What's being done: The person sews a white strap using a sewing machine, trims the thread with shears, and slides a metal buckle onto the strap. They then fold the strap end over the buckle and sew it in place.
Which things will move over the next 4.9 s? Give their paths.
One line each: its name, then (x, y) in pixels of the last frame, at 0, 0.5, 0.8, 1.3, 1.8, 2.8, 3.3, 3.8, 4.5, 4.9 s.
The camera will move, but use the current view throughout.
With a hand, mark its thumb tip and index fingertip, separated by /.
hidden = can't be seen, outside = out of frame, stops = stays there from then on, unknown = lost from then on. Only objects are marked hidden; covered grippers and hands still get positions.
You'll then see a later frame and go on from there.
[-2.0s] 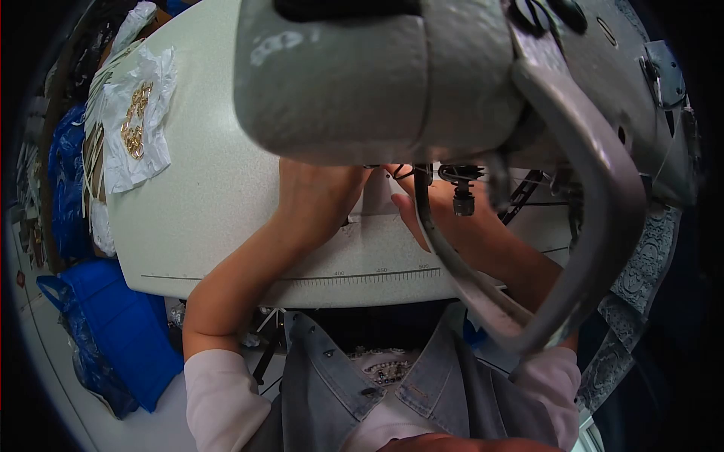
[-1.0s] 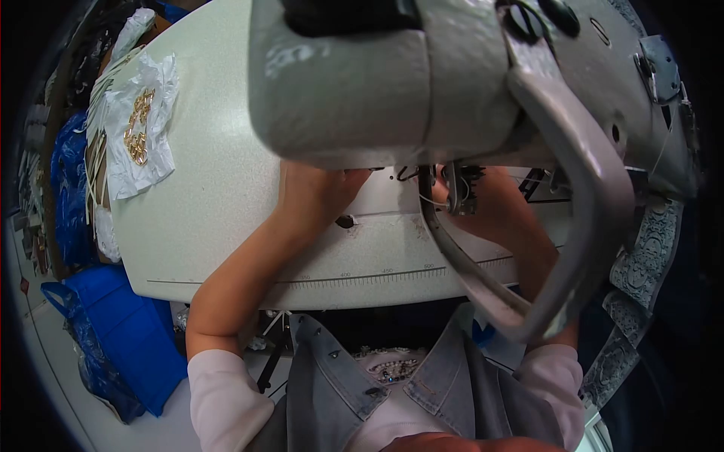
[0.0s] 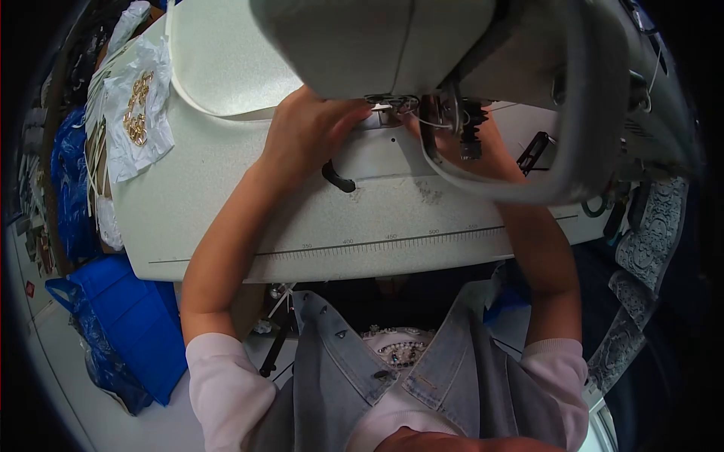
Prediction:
white strap with gold buckle: (204, 110) (204, 130) (281, 108) (211, 120) (206, 130) (205, 130) (202, 131) (201, 138) stops
left hand: (358, 118)/(362, 101) (357, 112)/(361, 94) (294, 87)/(269, 65) (368, 114)/(370, 100) (366, 112)/(370, 100) (367, 110)/(370, 102) (368, 110)/(369, 101) (368, 106)/(366, 102) stops
right hand: (411, 122)/(412, 122) (407, 117)/(406, 116) (413, 118)/(416, 121) (405, 113)/(411, 116) (398, 113)/(403, 108) (402, 115)/(408, 103) (545, 228)/(553, 156) unknown

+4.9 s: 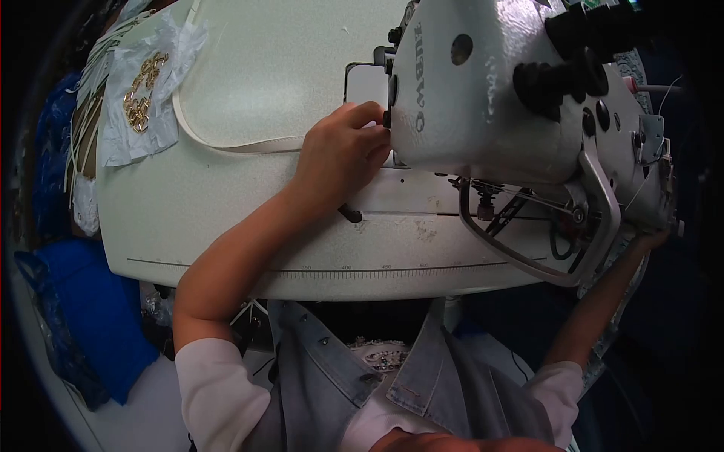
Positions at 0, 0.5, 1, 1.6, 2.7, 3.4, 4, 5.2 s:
white strap with gold buckle: (215, 147) (217, 131) (216, 130) (211, 133) (211, 131) (360, 302) (371, 288) (376, 285)
left hand: (385, 142)/(384, 140) (382, 142)/(382, 137) (381, 141)/(377, 137) (380, 141)/(376, 137) (360, 142)/(374, 134) (380, 194)/(396, 170) (383, 194)/(396, 172) (388, 196)/(400, 179)
right hand: (667, 219)/(664, 206) (675, 189)/(668, 182) (671, 212)/(669, 199) (667, 213)/(668, 203) (671, 219)/(669, 209) (425, 173)/(416, 149) (526, 236)/(530, 221) (672, 206)/(669, 197)

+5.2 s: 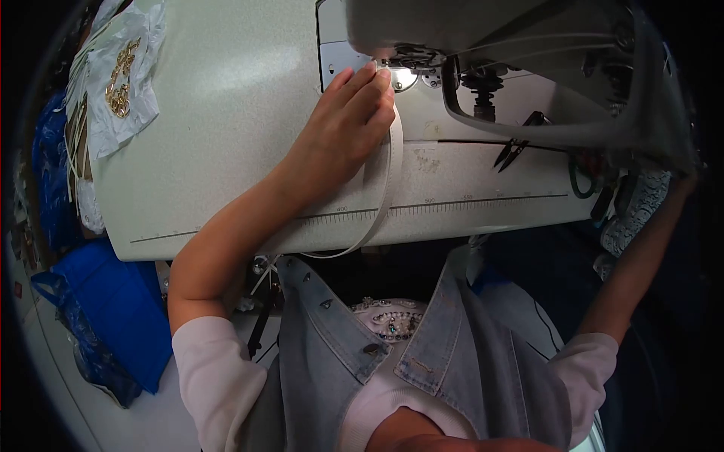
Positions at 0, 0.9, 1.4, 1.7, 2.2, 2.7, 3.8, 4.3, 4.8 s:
left hand: (378, 125)/(389, 104) (378, 124)/(390, 101) (375, 125)/(390, 100) (377, 125)/(389, 96) (376, 127)/(388, 95) (378, 124)/(389, 95) (380, 120)/(391, 94) (379, 117)/(390, 92) (378, 115)/(400, 88)
right hand: (691, 158)/(688, 148) (689, 160)/(687, 147) (683, 174)/(679, 155) unknown

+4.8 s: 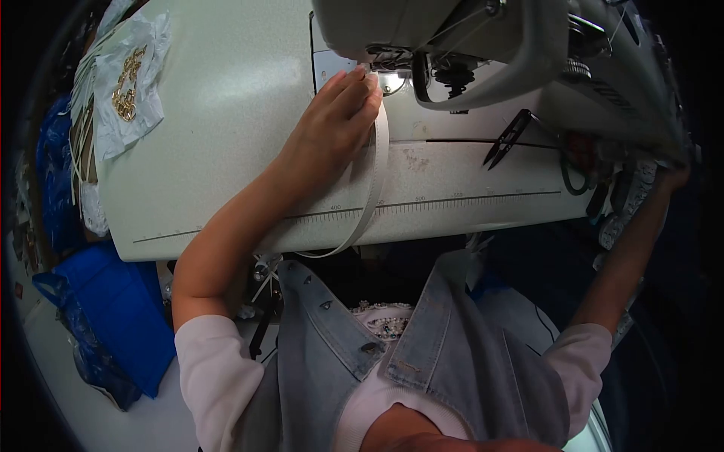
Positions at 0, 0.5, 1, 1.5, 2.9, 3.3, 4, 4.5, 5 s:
white strap with gold buckle: (365, 218) (365, 217) (366, 212) (362, 213) (382, 225) (383, 203) (376, 157) (386, 186) (381, 156)
left hand: (369, 118)/(388, 91) (368, 119)/(378, 95) (366, 119)/(377, 94) (364, 116)/(379, 91) (358, 136)/(374, 111) (356, 159)/(370, 146) (336, 152)/(352, 139) (346, 159)/(375, 142) (350, 142)/(372, 128)
right hand: (688, 159)/(685, 145) (680, 151)/(681, 139) (679, 158)/(676, 149) (676, 157)/(673, 144) (395, 204)/(379, 184) (394, 224)/(390, 209) (398, 225)/(400, 205) (405, 250)/(394, 226) (393, 229)/(404, 213)

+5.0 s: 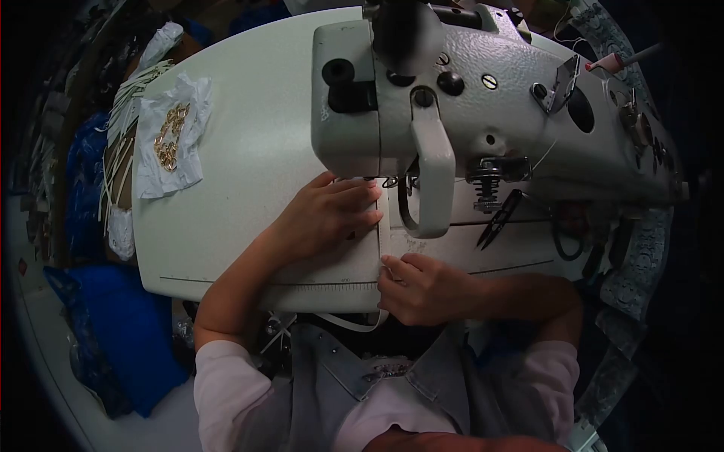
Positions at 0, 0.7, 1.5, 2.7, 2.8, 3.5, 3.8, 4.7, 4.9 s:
white strap with gold buckle: (385, 240) (386, 240) (386, 238) (390, 243) (389, 234) (384, 223) (385, 250) (367, 256) (380, 262)
left hand: (359, 227)/(377, 217) (366, 236)/(380, 220) (365, 239)/(380, 220) (358, 231)/(376, 220) (356, 226)/(375, 212) (360, 220)/(362, 207) (381, 311)/(368, 296) (360, 320)/(374, 311) (372, 315)/(380, 308)
right hand: (393, 301)/(403, 287) (399, 308)/(404, 298) (399, 287)/(412, 281) (404, 266)/(412, 257) (402, 261)/(410, 251) (427, 280)/(422, 260) (456, 316)/(455, 309) (382, 242)/(379, 232) (406, 245)/(407, 244)

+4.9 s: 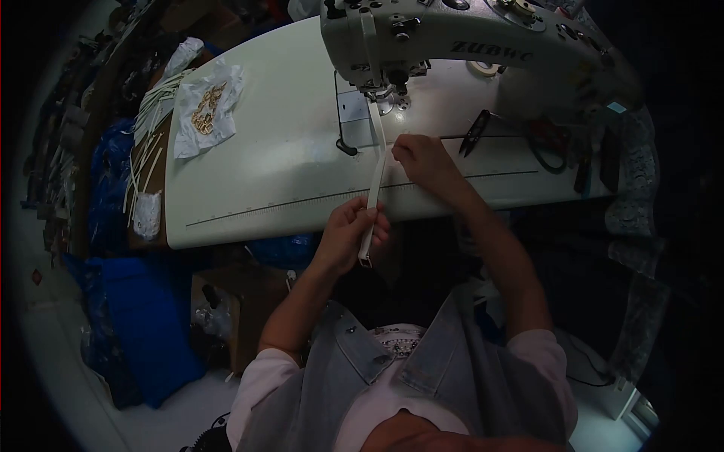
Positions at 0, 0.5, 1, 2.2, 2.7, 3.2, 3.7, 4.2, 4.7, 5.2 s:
white strap with gold buckle: (378, 169) (381, 160) (379, 142) (380, 144) stops
left hand: (374, 209)/(381, 207) (386, 222)/(393, 227) (364, 174)/(365, 168) (365, 134)/(370, 121) (369, 134)/(374, 121) (365, 128)/(374, 114) (363, 128)/(373, 114) (367, 133)/(370, 117) (374, 144)/(371, 118) (375, 141)/(369, 115)
right hand: (395, 149)/(397, 153) (420, 153)/(423, 146) (400, 170)/(389, 159) (404, 132)/(397, 125) (402, 137)/(396, 125) (408, 133)/(401, 119) (409, 134)/(399, 121) (468, 122)/(468, 99) (649, 84)/(648, 79) (655, 98)/(650, 94)

